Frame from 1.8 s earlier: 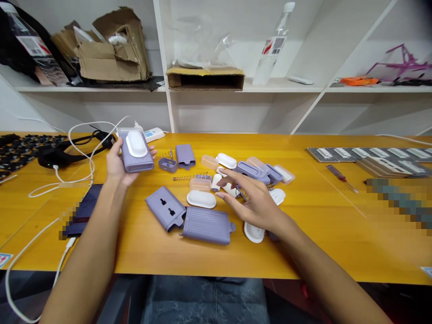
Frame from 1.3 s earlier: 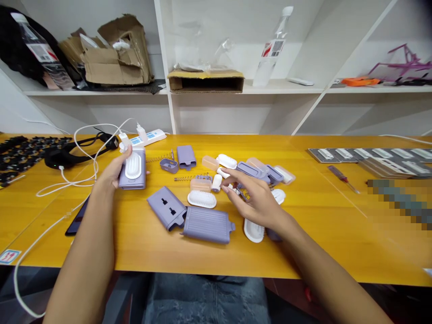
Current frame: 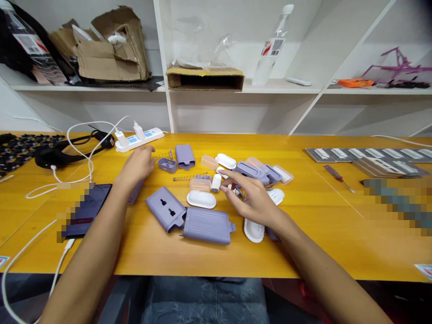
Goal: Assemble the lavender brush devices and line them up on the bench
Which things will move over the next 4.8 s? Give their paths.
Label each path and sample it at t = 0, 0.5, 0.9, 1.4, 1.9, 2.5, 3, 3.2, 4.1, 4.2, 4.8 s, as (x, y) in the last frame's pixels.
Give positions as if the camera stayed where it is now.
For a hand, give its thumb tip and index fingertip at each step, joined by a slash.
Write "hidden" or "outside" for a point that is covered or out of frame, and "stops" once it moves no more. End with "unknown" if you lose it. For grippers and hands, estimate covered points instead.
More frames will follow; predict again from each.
ribbed lavender housing: (207, 226) (207, 226) (207, 226) (207, 226) (207, 226) (207, 226) (217, 234) (220, 224) (216, 186) (217, 188) (199, 167)
white roller insert: (229, 187) (229, 187) (229, 187) (229, 187) (229, 187) (229, 187) (230, 187) (228, 186) (243, 168) (247, 168) (237, 179)
metal coil spring: (162, 156) (170, 149) (190, 143) (209, 175) (231, 213) stops
left hand: (153, 159)/(155, 151) (162, 156)/(162, 154) (180, 144)/(182, 141) (217, 182)/(223, 170) (210, 190)/(210, 188) (221, 227)/(221, 201) (215, 257)/(222, 224) (221, 252)/(229, 219) (218, 212)/(227, 175) (220, 216)/(228, 175) (191, 150)/(206, 159)
right hand: (227, 188)/(215, 170) (231, 186)/(221, 168) (231, 181)/(226, 165) (234, 172)/(234, 163) (251, 162)/(249, 159) (226, 184)/(223, 179) (227, 189)/(221, 180) (229, 190)/(222, 178) (241, 172)/(245, 159) (245, 171)/(251, 159) (236, 184)/(241, 169)

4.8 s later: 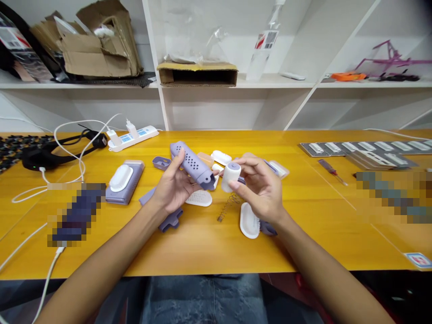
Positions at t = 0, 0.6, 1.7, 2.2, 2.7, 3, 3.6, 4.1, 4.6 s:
white roller insert: (231, 176) (225, 175) (224, 174) (222, 177) (224, 176) (225, 176) (226, 176) (221, 172) (223, 176)
left hand: (184, 148)/(200, 157) (185, 147)/(193, 154) (200, 158)/(183, 159) (199, 158)/(183, 159) (200, 161)/(186, 148) (199, 161)/(186, 151) (200, 160)/(189, 154) (196, 156)/(190, 156) (200, 157)/(195, 158)
right hand: (230, 182)/(234, 166) (224, 181)/(235, 168) (222, 177)/(232, 168) (219, 180)/(229, 170) (218, 182)/(229, 170) (220, 180)/(230, 170) (218, 179)/(229, 168) (211, 192)/(223, 154) (218, 188)/(223, 161)

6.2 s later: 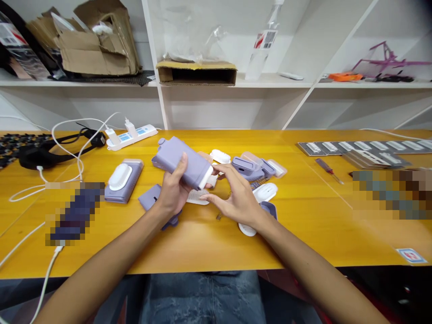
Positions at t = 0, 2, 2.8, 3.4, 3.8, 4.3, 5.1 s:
ribbed lavender housing: (182, 162) (169, 155) (179, 157) (188, 161) (190, 161) (196, 164) (197, 168)
white roller insert: (206, 177) (189, 172) (207, 166) (217, 169) (218, 170) (222, 168) (221, 173)
translucent pink cap: hidden (199, 180) (217, 169) (221, 170) (222, 170) (227, 167) (224, 173)
left hand: (189, 153)/(197, 153) (172, 141)/(178, 142) (193, 157)/(193, 144) (202, 170)/(196, 144) (203, 176)/(202, 152) (186, 152)/(193, 155) (186, 155)/(189, 158)
right hand: (202, 195)/(210, 170) (205, 189)/(191, 187) (219, 173)/(214, 152) (222, 174)/(212, 154) (219, 179)/(213, 154) (221, 177)/(223, 148) (216, 183)/(219, 148)

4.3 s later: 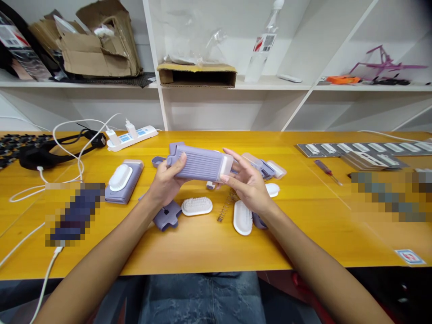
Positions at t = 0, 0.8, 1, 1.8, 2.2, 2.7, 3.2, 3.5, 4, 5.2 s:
ribbed lavender housing: (197, 165) (197, 169) (197, 170) (211, 161) (198, 167) (204, 163) (208, 161) (203, 166) (201, 173) (199, 178)
white roller insert: (223, 168) (221, 173) (221, 174) (236, 165) (225, 179) hidden hidden hidden hidden hidden
translucent pink cap: (227, 168) (225, 173) (224, 174) (239, 165) (229, 178) hidden hidden hidden hidden hidden
left hand: (187, 152)/(194, 156) (187, 156)/(190, 159) (189, 156)/(190, 160) (190, 157)/(190, 161) (206, 167)/(196, 160) (221, 181)/(213, 168) (215, 179)/(209, 165) (209, 180)/(203, 162) (205, 183)/(205, 160) (199, 187)/(196, 166)
right hand: (222, 177)/(223, 149) (216, 184)/(219, 149) (216, 185)/(219, 151) (229, 170)/(231, 152) (213, 186)/(225, 173) (208, 190)/(213, 182) (216, 184)/(227, 149) (215, 179)/(212, 153) (208, 196)/(211, 163) (223, 187)/(222, 164)

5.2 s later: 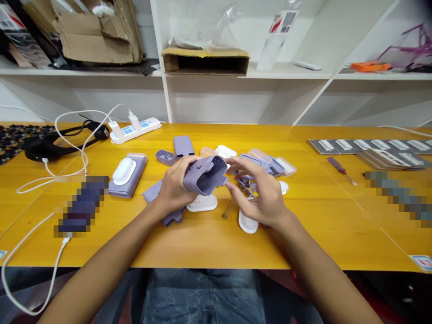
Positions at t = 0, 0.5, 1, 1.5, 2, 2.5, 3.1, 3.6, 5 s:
ribbed lavender housing: (205, 175) (209, 181) (210, 182) (208, 180) (207, 175) (193, 162) (184, 166) stops
small lavender plate with spring: hidden hidden (244, 180) (240, 169) (237, 164) (232, 166) (232, 168) (232, 170) (206, 191)
left hand: (204, 184)/(202, 162) (194, 183)/(205, 162) (197, 181)/(206, 162) (197, 181)/(204, 162) (197, 182)/(203, 163) (203, 175)/(197, 162) (196, 167)/(183, 152) (205, 175)/(192, 143) (220, 187)/(221, 176)
right hand: (230, 185)/(231, 161) (238, 186)/(230, 180) (244, 176)/(236, 176) (246, 165)/(239, 155) (244, 175)/(241, 161) (238, 175)/(237, 163) (238, 174)/(237, 164) (238, 173)/(239, 165) (264, 196)/(269, 199)

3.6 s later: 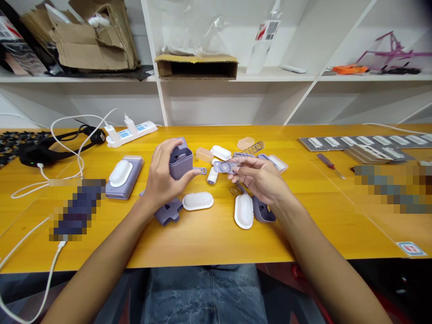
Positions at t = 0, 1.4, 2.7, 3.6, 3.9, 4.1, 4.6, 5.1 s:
small lavender plate with spring: (225, 167) (201, 189) (205, 209) (195, 209) (196, 209) (196, 209) (196, 209) (200, 205)
lavender slotted end cap: (264, 211) (265, 205) (227, 157) (224, 160) (224, 159) (223, 159) (223, 164) (231, 169)
left hand: (200, 173)/(186, 143) (214, 183)/(215, 173) (226, 185)/(217, 194) (214, 187)/(209, 195) (214, 187)/(209, 196) (215, 186)/(209, 195) (216, 186)/(209, 195) (219, 187)/(212, 190)
right hand: (231, 170)/(232, 163) (257, 192)/(262, 194) (230, 166)/(245, 165) (227, 174)/(233, 153) (227, 173)/(234, 152) (226, 175)/(232, 153) (224, 181)/(231, 162) (228, 177)/(233, 158)

